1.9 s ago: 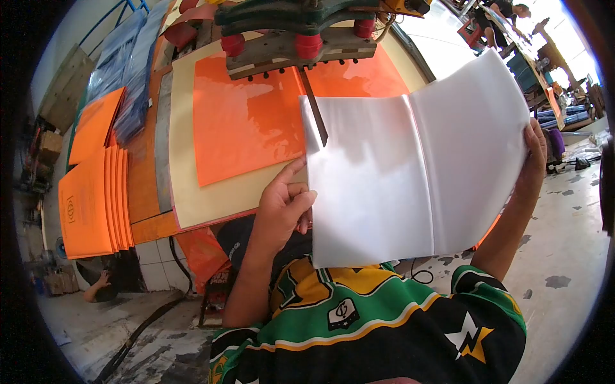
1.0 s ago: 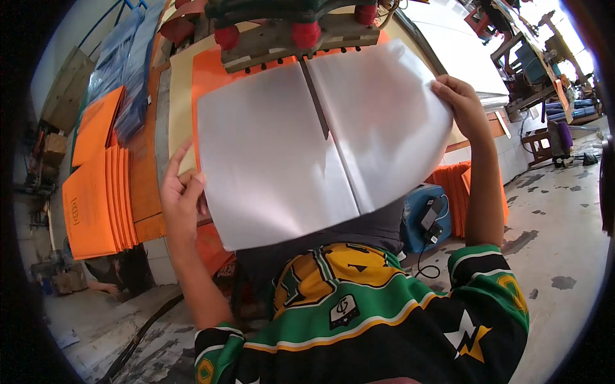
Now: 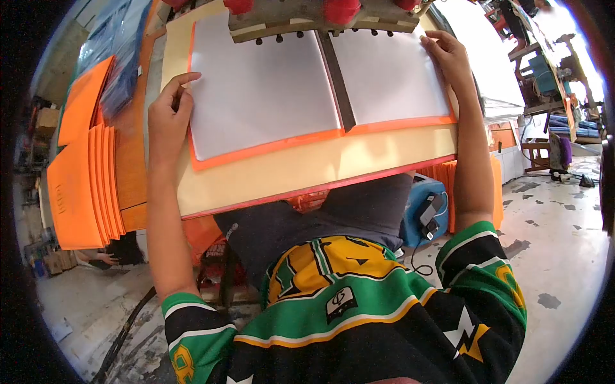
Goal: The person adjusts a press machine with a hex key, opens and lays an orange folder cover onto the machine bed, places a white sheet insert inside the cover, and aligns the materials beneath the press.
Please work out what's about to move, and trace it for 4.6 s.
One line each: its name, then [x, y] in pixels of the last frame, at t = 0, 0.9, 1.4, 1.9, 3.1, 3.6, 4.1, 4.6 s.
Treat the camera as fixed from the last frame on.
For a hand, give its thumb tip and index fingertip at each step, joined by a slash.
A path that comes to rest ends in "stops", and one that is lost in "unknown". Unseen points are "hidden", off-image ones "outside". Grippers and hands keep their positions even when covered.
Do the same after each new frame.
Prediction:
white sheet insert: [322, 82] [321, 85] [321, 87] [322, 88] [321, 84] [330, 85] stops
right hand: [422, 39]/[422, 37] [423, 44]/[419, 37] [424, 44]/[420, 37] [424, 43]/[421, 38] [423, 47]/[420, 39] [428, 57]/[424, 43] [443, 91]/[446, 73] [451, 90]/[455, 75]

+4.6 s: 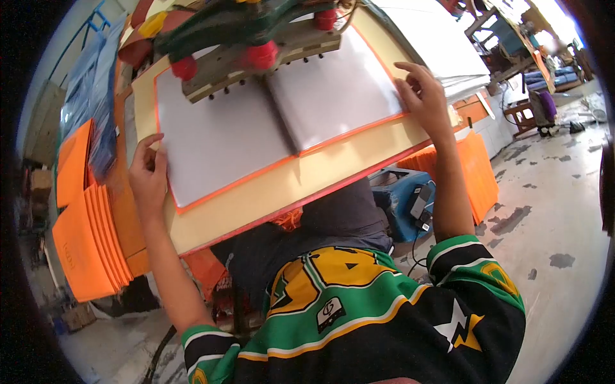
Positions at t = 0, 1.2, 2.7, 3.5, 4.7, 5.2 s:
white sheet insert: [277, 110] [272, 108] [282, 112] [283, 111] [270, 128] [285, 118]
orange folder cover: [291, 157] [301, 174] [231, 243] [233, 241] [209, 246] [306, 173]
left hand: [162, 147]/[162, 137] [160, 115]/[162, 106] [154, 130]/[155, 115] [157, 123]/[158, 110] [141, 131]/[146, 123] [153, 108]/[157, 99]
right hand: [398, 82]/[399, 66] [359, 56]/[357, 42] [401, 60]/[402, 61] [400, 61]/[400, 60] [385, 55]/[385, 52] [362, 49]/[361, 41]

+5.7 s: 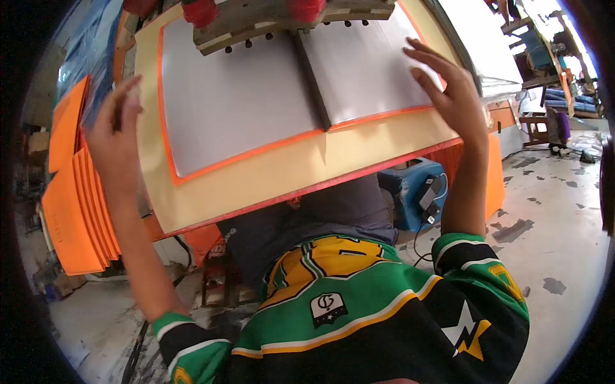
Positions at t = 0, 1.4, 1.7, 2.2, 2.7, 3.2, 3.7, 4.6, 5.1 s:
left hand: [139, 95]/[140, 78] [283, 172]/[274, 133] [220, 195]/[205, 168] [199, 203]/[186, 182] [198, 204]/[188, 184] [195, 204]/[187, 184] stops
right hand: [412, 71]/[405, 49] [381, 108]/[374, 96] [434, 97]/[427, 86] [449, 97]/[444, 88] [456, 106]/[449, 102] [450, 109]/[443, 105] stops

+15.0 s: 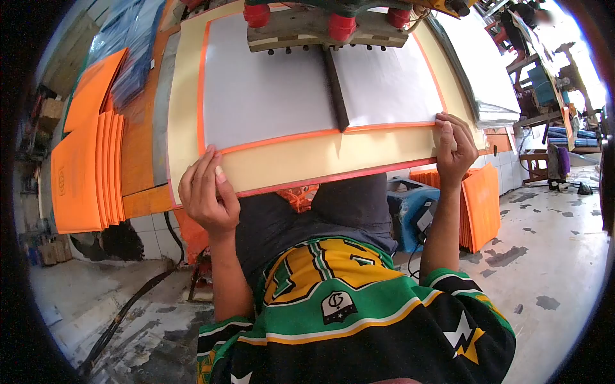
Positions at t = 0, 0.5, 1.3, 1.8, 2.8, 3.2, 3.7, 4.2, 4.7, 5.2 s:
left hand: [217, 170]/[217, 153] [217, 171]/[216, 155] [328, 159]/[326, 124] [333, 165]/[328, 124] stops
right hand: [449, 122]/[440, 120] [448, 122]/[440, 121] [368, 140]/[363, 119] [359, 145]/[354, 122] [365, 146]/[352, 122] [366, 146]/[352, 122] [367, 149]/[355, 124] [368, 149]/[359, 132] [367, 147]/[358, 127] [365, 127]/[362, 117]

